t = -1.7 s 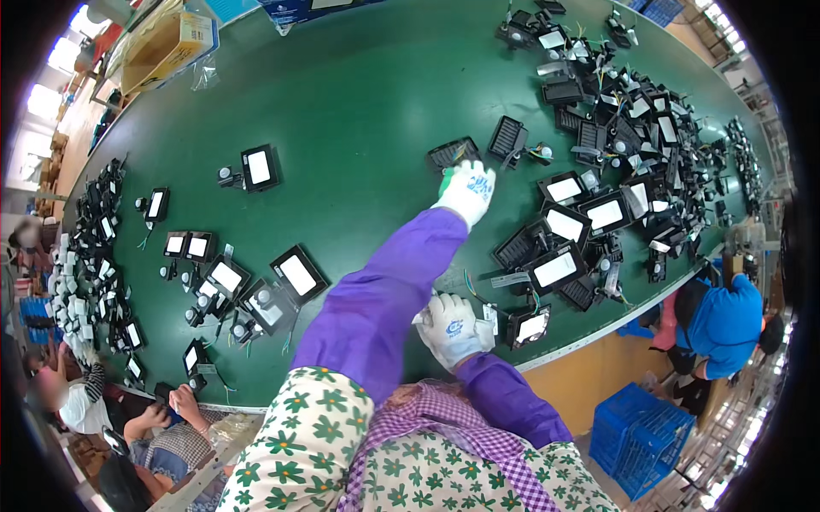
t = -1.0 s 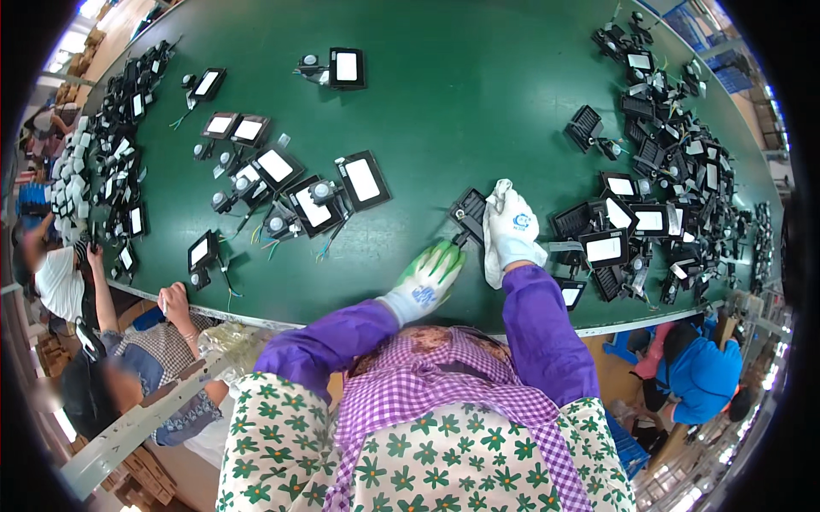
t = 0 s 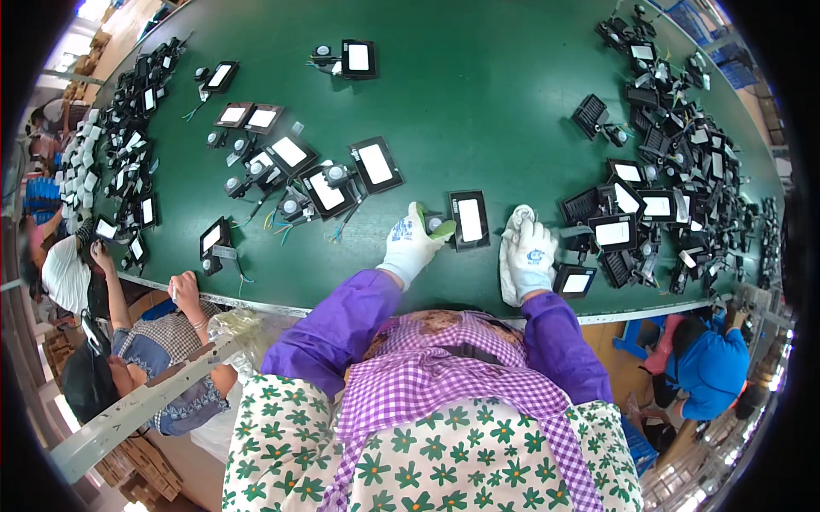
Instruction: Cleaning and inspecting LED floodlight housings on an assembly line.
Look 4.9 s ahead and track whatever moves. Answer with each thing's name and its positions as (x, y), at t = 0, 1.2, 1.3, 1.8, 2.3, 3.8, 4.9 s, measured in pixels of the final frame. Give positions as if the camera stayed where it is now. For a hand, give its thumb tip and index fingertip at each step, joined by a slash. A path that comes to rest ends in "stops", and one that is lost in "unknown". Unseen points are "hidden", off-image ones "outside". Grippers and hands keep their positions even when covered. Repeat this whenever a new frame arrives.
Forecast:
white wiping cloth: (511, 253) (475, 248) (473, 222) (483, 224) (500, 244) (490, 292) (543, 302)
black LED floodlight with sensor: (468, 219) (478, 223) (477, 231) (479, 237) (483, 233) (379, 107) (379, 107)
black LED floodlight with sensor: (575, 282) (575, 282) (575, 282) (575, 282) (575, 282) (575, 282) (532, 264)
left hand: (450, 232)/(423, 212) (464, 265)/(458, 241) (464, 265)/(459, 240) (465, 269)/(461, 243) (465, 266)/(461, 242) (452, 171)/(444, 129) (501, 262)/(511, 244)
right hand: (513, 239)/(525, 223) (470, 239)/(472, 229) (467, 196)/(472, 191) (480, 194)/(486, 185) (503, 206)/(512, 203) (491, 280)/(497, 275) (580, 286)/(579, 278)

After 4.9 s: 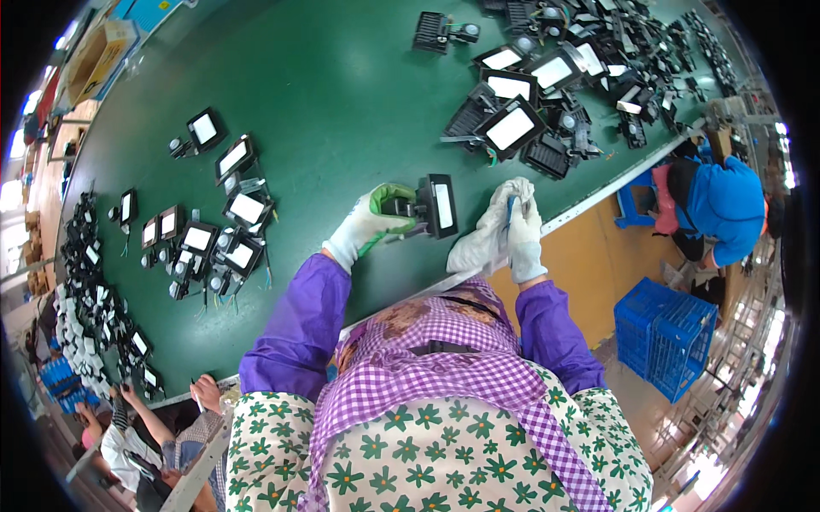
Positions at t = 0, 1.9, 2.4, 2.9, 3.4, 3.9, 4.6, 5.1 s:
white wiping cloth: (488, 233) (406, 177) (417, 204) (420, 236) (420, 210) (420, 182) (419, 191) (418, 176)
black LED floodlight with sensor: (439, 206) (406, 196) (405, 198) (407, 187) (402, 194) (408, 194) stops
left hand: (410, 222)/(413, 199) (396, 227)/(380, 187) (401, 226)/(381, 186) (405, 226)/(388, 186) (406, 224)/(388, 187) (403, 223)/(388, 186) (402, 224)/(392, 191) (405, 220)/(391, 193)
right hand: (516, 197)/(513, 188) (392, 155)/(398, 145) (395, 177)/(401, 167) (403, 202)/(405, 189) (405, 177)/(413, 171) (402, 145)/(410, 137) (401, 154)/(407, 148) (398, 150)/(405, 141)

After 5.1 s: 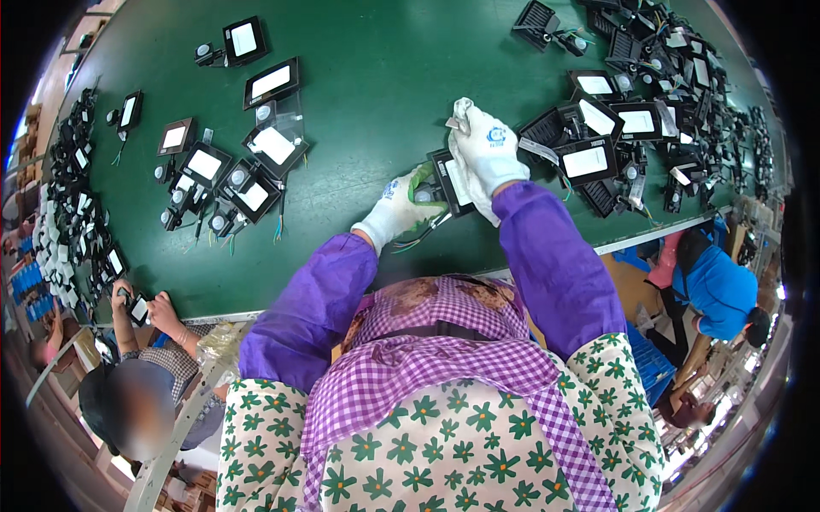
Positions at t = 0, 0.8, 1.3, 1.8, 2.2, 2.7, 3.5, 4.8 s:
white wiping cloth: (469, 166) (499, 238) (495, 248) (476, 225) (466, 225) (474, 223) (476, 230) (445, 187)
black LED floodlight with sensor: (455, 180) (341, 155) stops
black LED floodlight with sensor: (586, 161) (586, 161) (581, 187) (459, 193) (457, 192) (463, 188) (470, 189) (455, 193)
left hand: (445, 210)/(433, 173) (465, 125)/(473, 70) (551, 189)/(555, 162) (431, 214)/(417, 189) (421, 222)/(428, 200) (430, 220)/(429, 196) (457, 230)/(445, 178) (453, 233)/(442, 183)
right hand: (457, 132)/(467, 124) (509, 208)/(515, 201) (507, 219)/(512, 212) (480, 195)/(488, 184) (471, 186)/(480, 170) (479, 180)/(488, 163) (474, 184)/(477, 170) (436, 153)/(437, 143)

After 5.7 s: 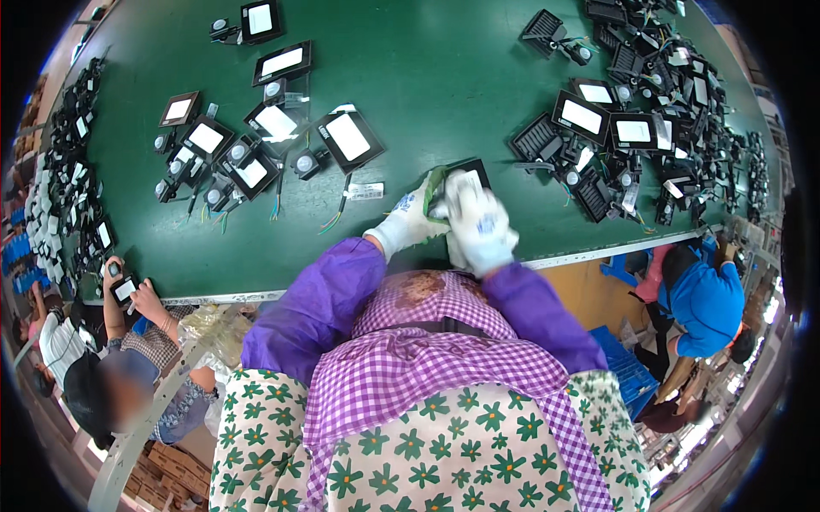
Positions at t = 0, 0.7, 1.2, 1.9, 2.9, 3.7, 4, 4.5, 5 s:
white wiping cloth: (456, 230) (473, 218) (507, 251) (504, 251) (500, 206) (476, 183) (473, 168) (487, 227) (493, 224)
black LED floodlight with sensor: (466, 183) (450, 164) (323, 85) stops
black LED floodlight with sensor: (534, 137) (534, 137) (534, 137) (535, 137) (455, 179) (466, 184) (469, 181) (474, 180) (476, 180)
left hand: (449, 224)/(441, 166) (429, 196)/(413, 139) (297, 111)/(262, 80) (546, 194)/(559, 169) (428, 200)/(426, 151) (458, 219)/(452, 161) (461, 210)/(452, 159) stops
right hand: (455, 203)/(461, 185) (472, 197)/(482, 185) (518, 223)/(522, 219) (523, 226)/(525, 223) (514, 173)/(518, 170) (469, 137)/(465, 135) (466, 128)/(466, 125) (493, 193)/(497, 183) (486, 182)/(495, 167)

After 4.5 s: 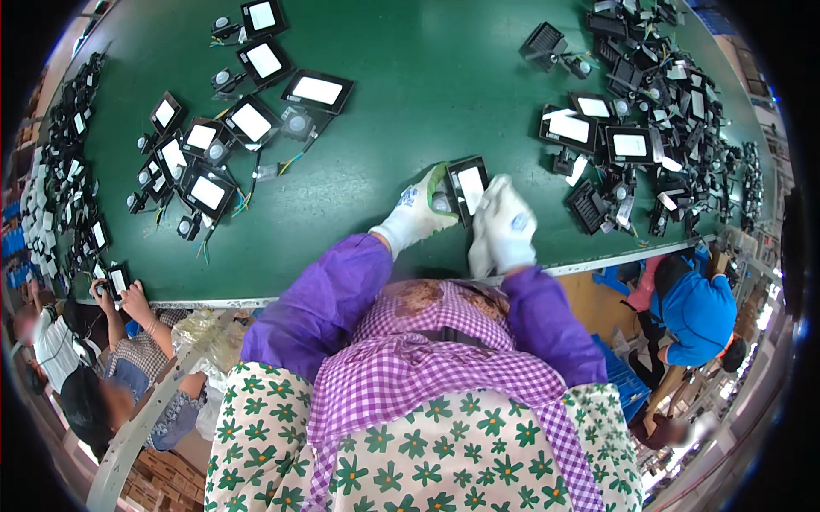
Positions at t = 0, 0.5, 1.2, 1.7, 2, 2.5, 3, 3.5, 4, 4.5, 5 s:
white wiping cloth: (482, 237) (487, 234) (471, 162) (508, 175) (504, 209) (447, 161) (491, 203) (502, 200) (500, 200) (463, 208) (512, 254)
black LED floodlight with sensor: (470, 189) (471, 189) (467, 190) (462, 186) (457, 183) (445, 181) (457, 180) (462, 194) (464, 196) (455, 183) (342, 148)
left hand: (459, 220)/(445, 169) (454, 219)/(446, 164) (451, 219)/(452, 166) (439, 215)/(434, 165) (444, 220)/(429, 173) (443, 216)/(434, 171) (444, 216)/(434, 175) (441, 224)/(435, 179) (445, 218)/(442, 175) (441, 216)/(434, 174) (514, 186)/(505, 148)
right hand: (488, 203)/(492, 192) (482, 192)/(491, 177) (470, 129)/(472, 126) (509, 141)/(514, 128) (512, 174)/(522, 169) (451, 128)/(453, 124) (497, 157)/(503, 154) (472, 164)/(470, 156) (467, 162)/(472, 159) (457, 173)/(459, 161) (537, 228)/(541, 222)

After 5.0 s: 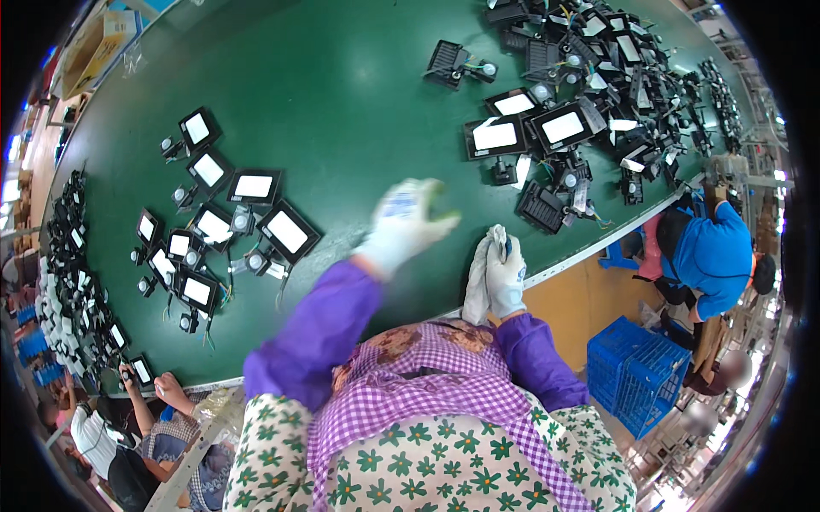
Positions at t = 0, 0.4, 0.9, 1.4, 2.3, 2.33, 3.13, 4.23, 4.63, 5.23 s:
white wiping cloth: (478, 278) (478, 279) (450, 251) (429, 247) (435, 255) (440, 239) (432, 257) (453, 231) (456, 240) (463, 231)
black LED floodlight with sensor: (495, 136) (482, 128) (426, 222) (424, 210) (419, 219) (422, 220) (417, 215) (421, 227) stops
left hand: (445, 218)/(428, 184) (492, 167)/(470, 155) (407, 253)/(395, 241) (393, 241)/(390, 225) (422, 257)/(408, 207) (425, 258)/(412, 208) (423, 256)/(413, 211) (431, 255)/(413, 202) stops
right hand: (494, 245)/(498, 237) (496, 245)/(499, 237) (461, 209)/(464, 204) (438, 198)/(444, 200) (428, 215)/(435, 201) (433, 199)/(439, 189) (417, 206)/(420, 198) (421, 203)/(425, 202) (422, 196)/(426, 197) (427, 202)/(429, 204)

